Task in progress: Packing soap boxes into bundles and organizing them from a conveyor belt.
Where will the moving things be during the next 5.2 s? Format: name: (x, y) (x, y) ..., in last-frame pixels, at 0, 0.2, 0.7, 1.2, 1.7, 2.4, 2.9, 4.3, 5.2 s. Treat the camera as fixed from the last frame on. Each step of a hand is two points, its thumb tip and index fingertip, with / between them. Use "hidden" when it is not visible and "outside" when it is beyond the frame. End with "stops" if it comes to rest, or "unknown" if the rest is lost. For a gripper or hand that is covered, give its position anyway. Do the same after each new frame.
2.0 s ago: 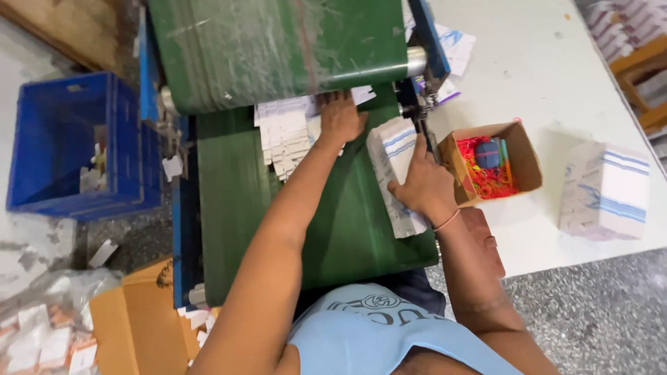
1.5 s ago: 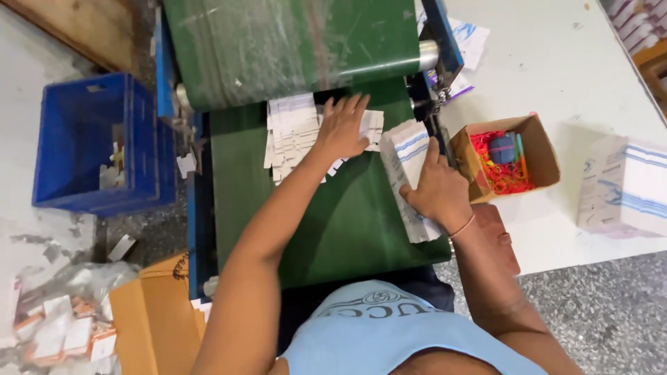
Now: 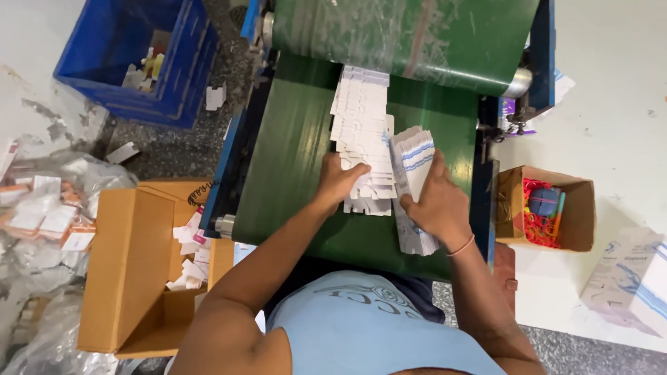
stack of flat white and blue soap cartons: (415, 190) (414, 189) (409, 191) (440, 178) (445, 169) (452, 167) (445, 148) (457, 162) (455, 170)
bunch of overlapping flat white soap cartons: (363, 151) (361, 161) (355, 160) (340, 188) (376, 169) (424, 179) (429, 154) hidden hidden
few loose flat Kojent soap cartons: hidden hidden hidden hidden (484, 173) (484, 173) (484, 173) (474, 202) (513, 225)
left hand: (365, 169)/(356, 155) (364, 170)/(346, 149) (347, 133)/(350, 128) (326, 162)/(323, 151) (350, 203)/(339, 156) (414, 204)/(424, 139) (433, 119)/(430, 81) (369, 275)/(398, 236) (346, 245)/(386, 230)
right hand: (403, 197)/(443, 150) (403, 198)/(440, 148) (402, 197)/(442, 150) (430, 184)/(478, 143) (430, 177)/(484, 140) (427, 186)/(487, 141) (426, 203)/(453, 143) (437, 177)/(492, 126) (439, 183)/(486, 139)

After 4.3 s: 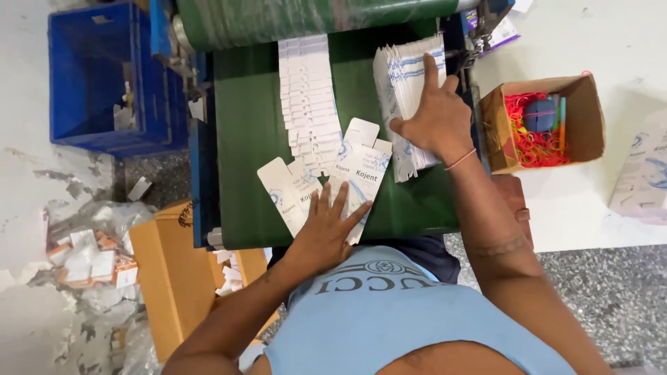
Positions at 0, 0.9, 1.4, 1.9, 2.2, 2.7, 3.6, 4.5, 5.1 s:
stack of flat white and blue soap cartons: (411, 104) (410, 115) (411, 90) (395, 100) (406, 94) (406, 91) (425, 86) (578, 216) (564, 213)
few loose flat Kojent soap cartons: (354, 179) (341, 221) (427, 152) hidden hidden hidden hidden hidden hidden
left hand: (353, 247)/(368, 202) (304, 232)/(338, 207) (384, 168)/(399, 124) (396, 184)/(380, 99) (397, 164)/(381, 74) (394, 159)/(387, 65) (416, 135)/(401, 59) (552, 149)/(549, 144) (503, 173)/(500, 174)
right hand: (394, 127)/(437, 52) (396, 134)/(434, 69) (394, 96)/(443, 44) (399, 181)/(409, 106) (411, 168)/(418, 96) (405, 165)/(409, 102) (403, 109)/(460, 35) (568, 239)/(568, 206) (570, 259)/(548, 207)

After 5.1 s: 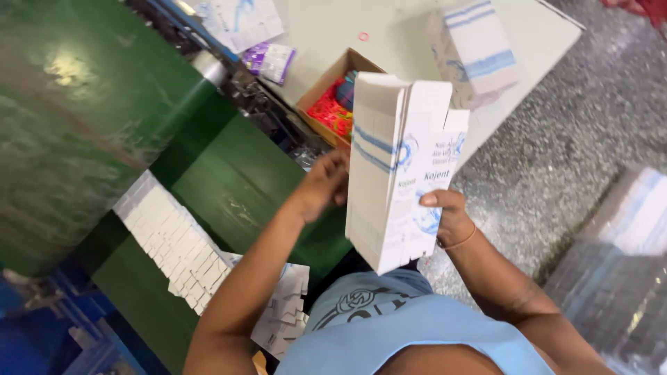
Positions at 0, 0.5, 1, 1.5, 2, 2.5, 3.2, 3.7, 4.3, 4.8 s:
stack of flat white and blue soap cartons: (401, 169) (385, 175) (379, 186) (392, 163) (390, 137) (401, 97) (461, 85) (439, 92) (458, 35) (458, 35)
stack of flat white and blue soap cartons: (175, 245) (175, 245) (175, 245) (175, 245) (175, 245) (175, 245) (175, 245) (175, 245) (215, 278) (245, 290)
left hand: (351, 167)/(349, 169) (363, 185)/(362, 164) (366, 196)/(361, 183) (295, 150)/(311, 71) (383, 191)/(365, 152) (370, 168)/(347, 184) (388, 226)/(393, 206) (403, 238)/(412, 210) (244, 286)/(231, 275) (247, 354)/(206, 370)
right hand: (429, 200)/(391, 170) (413, 199)/(379, 174) (423, 200)/(381, 177) (421, 203)/(396, 148) (417, 154)/(386, 138) (428, 116)/(398, 94) (454, 96)/(521, 47) (444, 125)/(470, 67) (424, 69)/(455, 23) (267, 339)/(247, 303)

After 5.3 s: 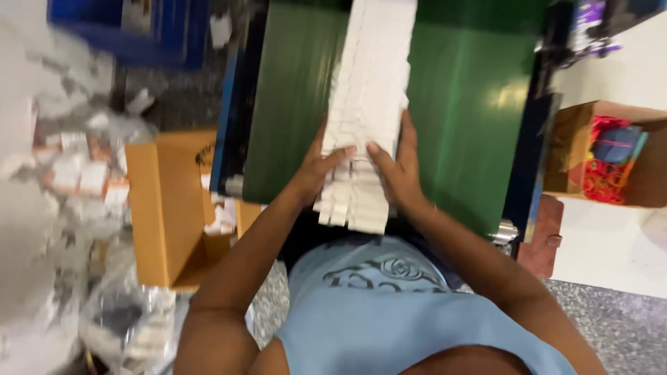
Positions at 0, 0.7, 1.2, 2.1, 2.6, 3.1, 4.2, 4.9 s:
stack of flat white and blue soap cartons: (365, 130) (360, 97) (365, 106) (357, 114) (387, 134) (422, 111) (431, 101) (433, 95)
left hand: (352, 148)/(338, 113) (357, 107)/(327, 62) (357, 114)/(330, 69) (348, 133)/(323, 86) (367, 189)/(368, 108) (389, 222)/(422, 138) (408, 179)/(412, 87) (416, 168)/(422, 78)
right hand: (377, 145)/(400, 109) (364, 100)/(401, 58) (376, 108)/(405, 62) (357, 105)/(377, 54) (392, 168)/(436, 92) (411, 178)/(421, 115) (415, 172)/(432, 107) (416, 164)/(434, 100)

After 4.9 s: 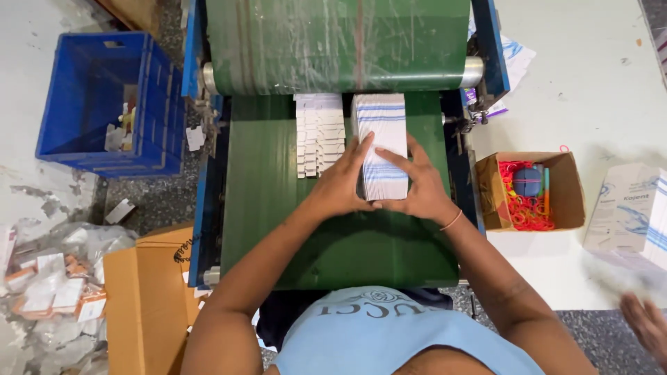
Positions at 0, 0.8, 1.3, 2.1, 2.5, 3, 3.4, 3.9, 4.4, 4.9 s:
stack of flat white and blue soap cartons: (380, 146) (387, 151) (384, 158) (384, 162) (386, 155) (388, 146) (391, 136) (393, 141) (388, 149) (393, 151)
bunch of overlapping flat white soap cartons: (320, 135) (320, 135) (320, 135) (309, 121) (286, 158) (402, 131) hidden hidden hidden hidden
bunch of overlapping flat white soap cartons: hidden hidden hidden hidden (324, 118) (324, 118) (324, 118) (324, 118) (324, 118) (303, 138)
left hand: (380, 210)/(368, 134) (392, 218)/(365, 147) (301, 197)/(311, 192) (298, 134)/(286, 127) (275, 214)/(262, 198) (381, 203)/(372, 138) (386, 199)/(384, 128) (386, 204)/(369, 134) (304, 161)/(307, 160) (272, 159)/(269, 157)
right hand: (376, 206)/(380, 151) (375, 165)/(404, 108) (373, 174)/(400, 115) (373, 177)/(401, 117) (374, 168)/(406, 112) (390, 206)/(401, 148) (393, 197)/(395, 137) (372, 160)/(419, 99) (377, 168)/(419, 111) (380, 173)/(424, 117)

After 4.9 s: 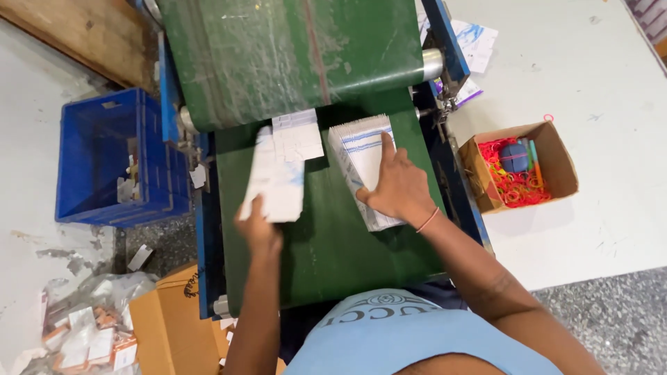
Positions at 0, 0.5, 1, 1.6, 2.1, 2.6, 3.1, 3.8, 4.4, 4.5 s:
stack of flat white and blue soap cartons: (369, 171) (365, 172) (367, 168) (370, 162) (372, 164) (376, 165) (375, 169) (417, 237) (609, 276) (601, 281)
bunch of overlapping flat white soap cartons: (275, 179) (335, 198) (349, 189) hidden hidden hidden hidden hidden hidden hidden
left hand: (258, 196)/(256, 194) (367, 239)/(343, 195) (364, 239)/(339, 162) (365, 224)/(342, 150) (371, 225)/(353, 154) (384, 236)/(345, 156) (383, 232)/(356, 164) (409, 249)/(400, 220) (518, 189)/(520, 193) (517, 188)/(515, 190)
right hand: (360, 195)/(392, 133) (361, 197)/(382, 145) (373, 236)/(371, 167) (381, 222)/(377, 167) (383, 221)/(378, 167) (359, 189)/(407, 112) (366, 180)/(406, 123) (429, 255)/(417, 223) (617, 313)/(600, 267) (609, 314)/(595, 271)

